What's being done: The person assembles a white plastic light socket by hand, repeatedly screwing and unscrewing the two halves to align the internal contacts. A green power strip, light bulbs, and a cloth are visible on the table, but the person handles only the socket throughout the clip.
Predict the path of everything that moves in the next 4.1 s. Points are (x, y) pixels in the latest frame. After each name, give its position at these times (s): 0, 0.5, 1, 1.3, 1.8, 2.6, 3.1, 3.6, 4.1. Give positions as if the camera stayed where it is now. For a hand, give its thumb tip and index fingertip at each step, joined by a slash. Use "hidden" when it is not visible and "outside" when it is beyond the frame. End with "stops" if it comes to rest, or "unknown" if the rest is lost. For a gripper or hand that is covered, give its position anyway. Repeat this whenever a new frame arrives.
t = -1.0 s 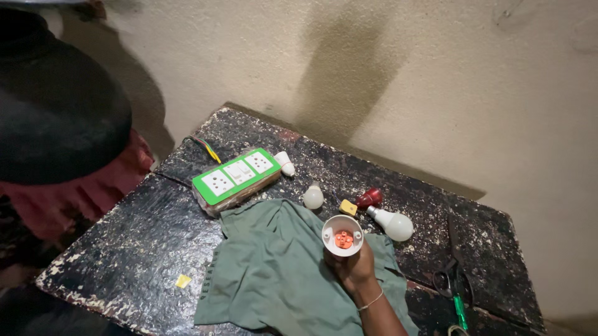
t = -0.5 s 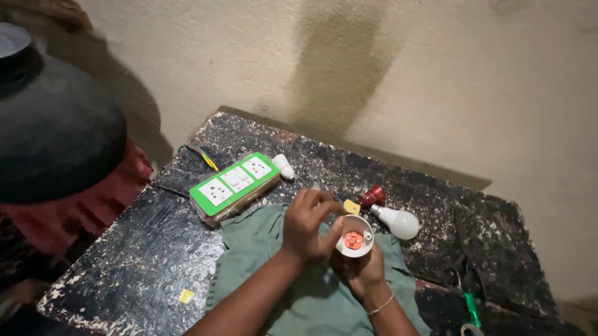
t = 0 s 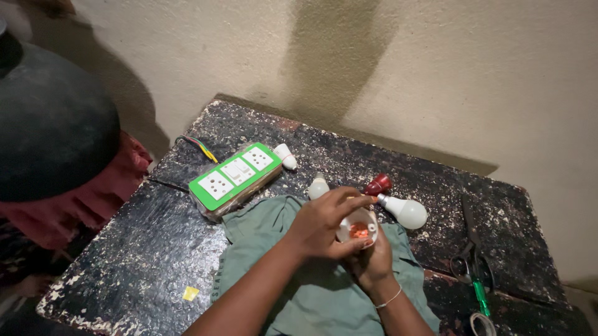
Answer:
white plastic light socket: (357, 231) (346, 215) (347, 216) (346, 220) (348, 221) (343, 215) (343, 226) (350, 222) (348, 213)
left hand: (366, 241)/(367, 203) (331, 200)/(342, 198) (349, 207)/(346, 196) (347, 206)/(343, 207) (347, 202)/(347, 209) (341, 200)/(339, 205) (341, 203)/(362, 215) (341, 199)/(351, 211) (340, 194)/(332, 206)
right hand: (373, 223)/(355, 215) (358, 228)/(356, 212) (356, 231)/(360, 212) (359, 228)/(360, 215) (365, 222)/(361, 214) (356, 224)/(356, 209) (339, 239)/(362, 223) (344, 233)/(359, 218) (350, 227)/(364, 211)

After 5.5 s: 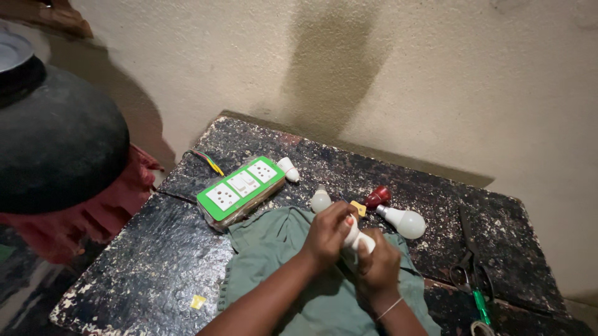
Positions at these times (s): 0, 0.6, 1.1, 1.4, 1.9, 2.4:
white plastic light socket: (358, 238) (364, 246) (366, 246) (347, 221) (352, 228) (364, 244)
left hand: (350, 219)/(354, 218) (361, 233)/(367, 224) (359, 238)/(365, 222) (339, 209)/(341, 201) (344, 215)/(350, 207) (362, 228)/(361, 220)
right hand: (359, 238)/(360, 237) (382, 234)/(371, 229) (379, 226)/(362, 234) (362, 230)/(361, 220) (363, 230)/(363, 232) (371, 228)/(360, 246)

